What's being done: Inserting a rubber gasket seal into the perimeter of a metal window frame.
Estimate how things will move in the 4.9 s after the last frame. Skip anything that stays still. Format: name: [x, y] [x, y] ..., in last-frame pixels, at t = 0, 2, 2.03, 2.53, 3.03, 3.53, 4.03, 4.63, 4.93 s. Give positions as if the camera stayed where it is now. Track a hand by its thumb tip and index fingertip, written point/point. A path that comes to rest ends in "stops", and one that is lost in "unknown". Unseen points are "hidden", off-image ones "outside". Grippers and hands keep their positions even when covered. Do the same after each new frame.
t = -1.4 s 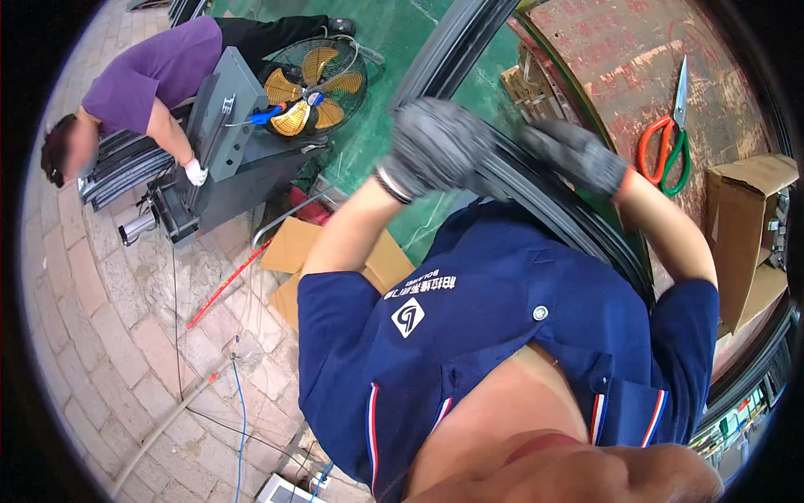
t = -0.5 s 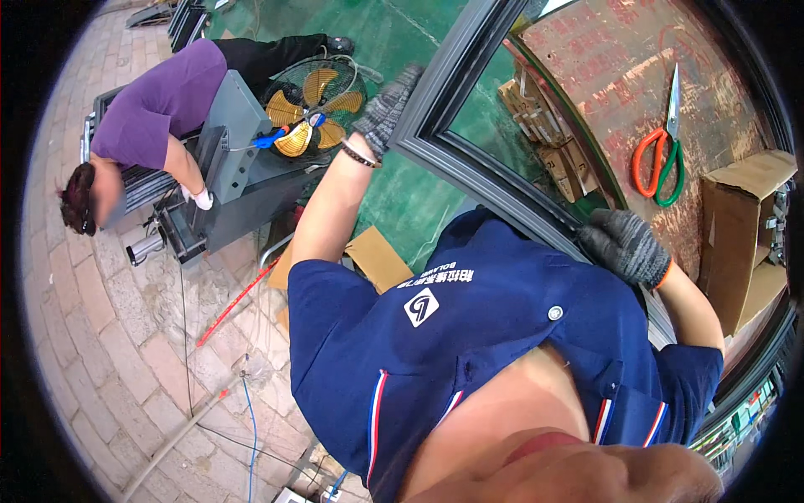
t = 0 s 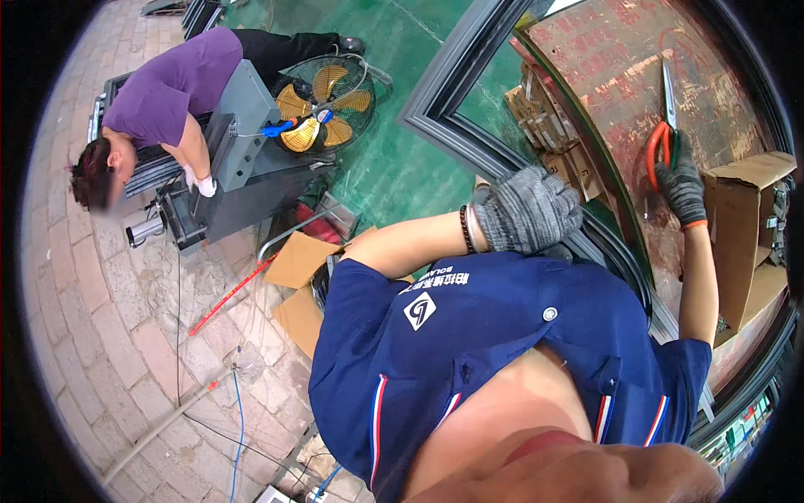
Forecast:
dark grey metal window frame: [496, 161] [494, 190] [493, 191] [489, 195] [489, 183] [581, 230] [566, 218] stops
long black rubber gasket strip: [609, 245] [598, 247] [597, 247] [518, 193] [602, 261] [604, 226] [582, 205] [574, 193] [583, 202]
scissors with orange and green handles: [668, 128] [660, 107] [662, 106] [678, 112] stops
left hand: [559, 230]/[567, 213] [559, 242]/[557, 255] [557, 240]/[556, 252] [570, 246]/[569, 246] [560, 243]/[561, 233] [552, 220]/[561, 190] [530, 197]/[542, 170] [524, 184]/[544, 179] [527, 185]/[545, 175]
right hand: [663, 159]/[674, 130] [670, 131]/[670, 106] [660, 124]/[658, 98] [442, 143]/[445, 132] [613, 243]/[615, 200] [634, 231]/[637, 205] [442, 98]/[437, 87] [445, 106]/[441, 94] [492, 98]/[490, 98]

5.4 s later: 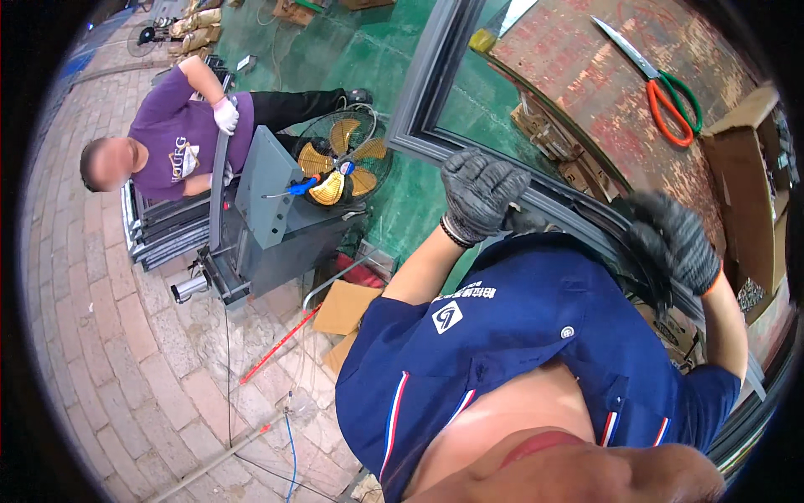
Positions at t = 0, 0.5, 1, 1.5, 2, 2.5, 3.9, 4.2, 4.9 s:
dark grey metal window frame: [565, 216] [590, 223] [487, 177] [495, 201] [500, 205] [502, 202] [589, 195] [587, 145] [657, 212]
long black rubber gasket strip: [590, 210] [633, 250] [618, 235] [614, 231] [615, 230] [616, 226] [640, 218] [632, 152] [685, 219]
scissors with orange and green handles: [655, 78] [648, 74] [523, 128] [500, 126] [505, 144] [519, 144] [655, 77] stops
left hand: [538, 217]/[524, 183] [586, 240]/[574, 206] [574, 230]/[574, 211] [569, 234]/[575, 217] [570, 235]/[579, 215] [577, 228]/[581, 228] [579, 221]/[556, 176] [551, 109]/[534, 89] [539, 27]/[532, 9]
right hand: [636, 227]/[632, 199] [658, 97]/[658, 71] [541, 138]/[524, 110] [524, 143]/[500, 113] [522, 163]/[502, 133] [528, 168]/[515, 134] [668, 296]/[686, 265] [661, 244]/[680, 217] [696, 349]/[712, 347]

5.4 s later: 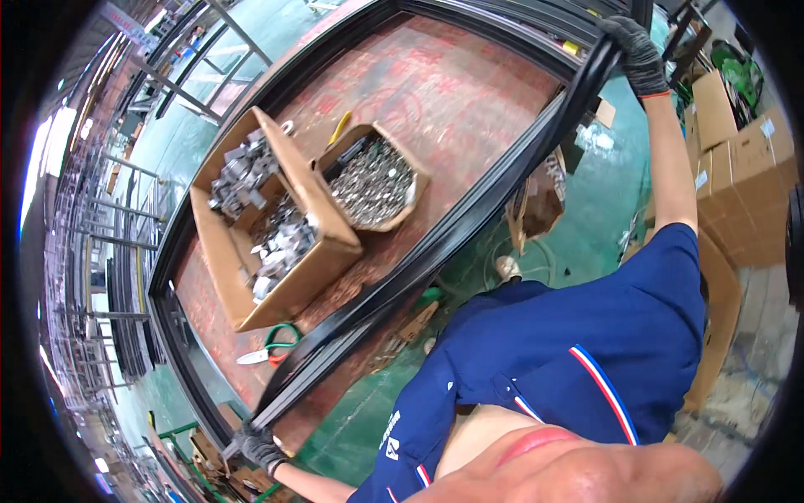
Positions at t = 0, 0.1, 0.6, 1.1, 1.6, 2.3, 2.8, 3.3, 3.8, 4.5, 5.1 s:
dark grey metal window frame: [421, 279] [457, 248] [459, 225] [459, 225] [459, 225] [459, 225] [459, 225] [496, 197] [424, 269] [426, 277] [384, 317]
long black rubber gasket strip: [459, 230] [477, 194] [518, 154] [498, 70] [531, 93] [504, 62] [523, 34] [516, 115] [539, 137] [438, 233] [335, 328]
left hand: [261, 415]/[250, 412] [273, 401]/[257, 392] [380, 236]/[367, 214] [449, 202]/[415, 189] [480, 105]/[467, 85] [469, 94]/[454, 76] [477, 131]/[457, 116] [509, 155]/[481, 149] [522, 163]/[512, 158] [523, 166]/[514, 159] [377, 348]/[342, 353]
right hand: [625, 46]/[613, 26] [603, 39]/[588, 17] [651, 121]/[609, 102] outside [630, 108]/[588, 122] [561, 65]/[545, 52] outside [559, 87]/[529, 86] [558, 107]/[541, 124] [460, 195]/[441, 201] [337, 312]/[340, 303]

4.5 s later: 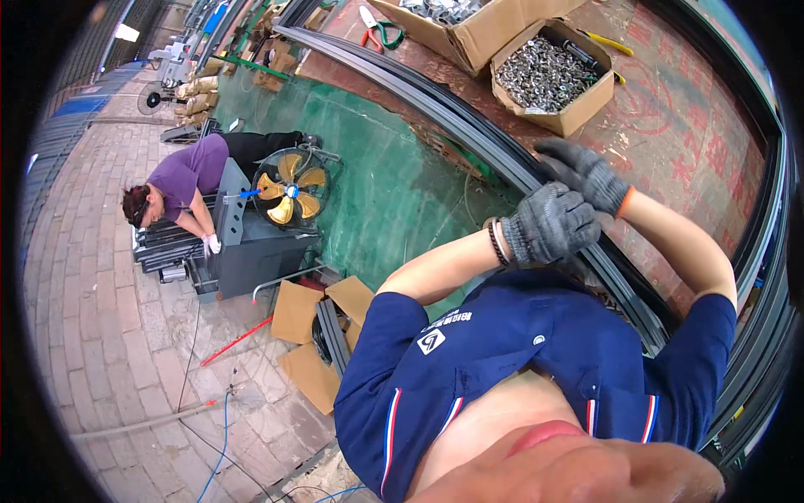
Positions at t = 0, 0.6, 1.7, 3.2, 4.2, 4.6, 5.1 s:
dark grey metal window frame: [484, 151] [442, 118] [431, 169] [434, 183] [490, 222] [476, 203] [438, 143]
long black rubber gasket strip: [496, 141] [396, 69] [421, 120] [441, 131] [524, 202] [484, 162] [407, 106]
red seal roller with white wheels: hidden hidden hidden hidden [640, 199] [525, 114] [393, 45]
left hand: [580, 241]/[588, 230] [382, 107]/[368, 79] [377, 114]/[370, 84] [381, 113]/[394, 85] [397, 127]/[406, 100] [404, 130]/[414, 102] [368, 105]/[356, 75]
right hand: [547, 166]/[542, 147] [414, 67]/[427, 69] [396, 99]/[400, 103] unknown

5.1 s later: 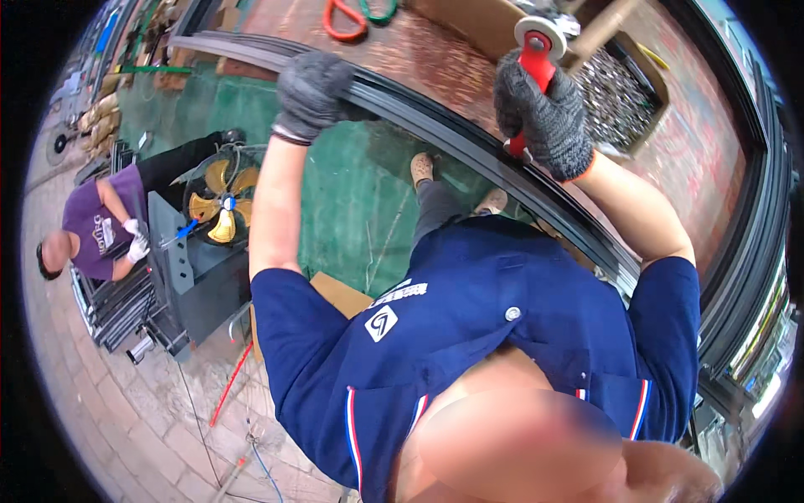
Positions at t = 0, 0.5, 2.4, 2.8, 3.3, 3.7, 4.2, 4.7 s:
dark grey metal window frame: [421, 130] [315, 74] [492, 208] [446, 187] [430, 143] [371, 70] [410, 104] [311, 23]
long black rubber gasket strip: [433, 116] [335, 64] [522, 220] [485, 210] [525, 314] [471, 206] [472, 170] [414, 135]
red seal roller with white wheels: [533, 78] outside [589, 348] [544, 339] [557, 287] [540, 122] [656, 171] [629, 77]
left hand: [366, 112]/[351, 71] [398, 108]/[398, 94] [491, 185]/[488, 177] [445, 149]/[444, 140] [499, 274]/[496, 252] [456, 167]/[450, 143] [382, 28]/[377, 32] [384, 86]/[371, 77]
right hand: [493, 69]/[492, 79] [228, 4]/outside [576, 358]/[583, 332] [537, 349]/[543, 321] [538, 296]/[547, 264] [516, 125]/[533, 103] [643, 167]/[661, 145] [450, 77]/[453, 72]

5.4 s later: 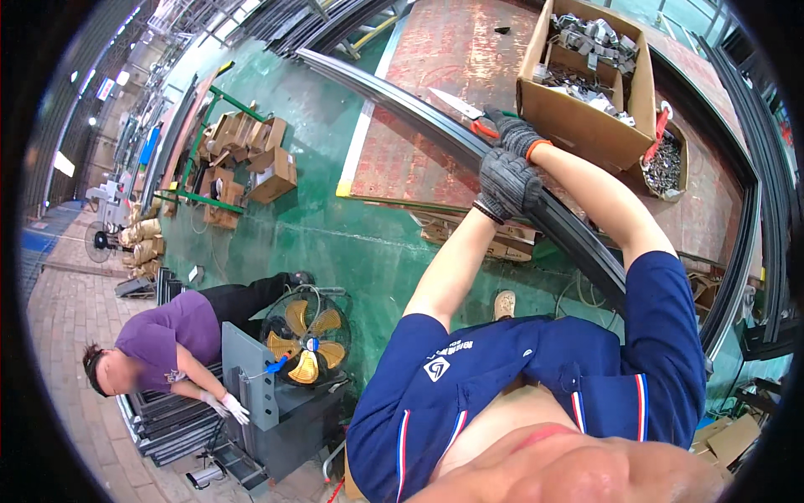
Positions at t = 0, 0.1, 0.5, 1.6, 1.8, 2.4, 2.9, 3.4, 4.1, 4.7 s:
dark grey metal window frame: [462, 148] [468, 149] [544, 226] [680, 343] stops
long black rubber gasket strip: [572, 226] [574, 226] [571, 251] [653, 327] [654, 335] [676, 362] [652, 350] [655, 349] [653, 344] [650, 344]
scissors with orange and green handles: [480, 119] [492, 119] [575, 172] [674, 371] [676, 362] [722, 455] [658, 441] [667, 435] [666, 425] [640, 464]
left hand: [537, 186]/[528, 183] [539, 183]/[530, 180] [505, 171]/[497, 175] [701, 379]/[704, 350] [699, 383]/[704, 360] [717, 409]/[710, 409] [703, 401]/[702, 391] [707, 408]/[711, 392] [709, 410]/[711, 389] [710, 420]/[705, 410]
right hand: [487, 148]/[485, 108] [488, 150]/[493, 122] [578, 185]/[576, 170] [661, 363]/[668, 351] [665, 357]/[667, 352] [717, 443]/[724, 438] [638, 450]/[652, 441] [649, 444]/[662, 434] [654, 426]/[661, 420] [629, 460]/[639, 459]

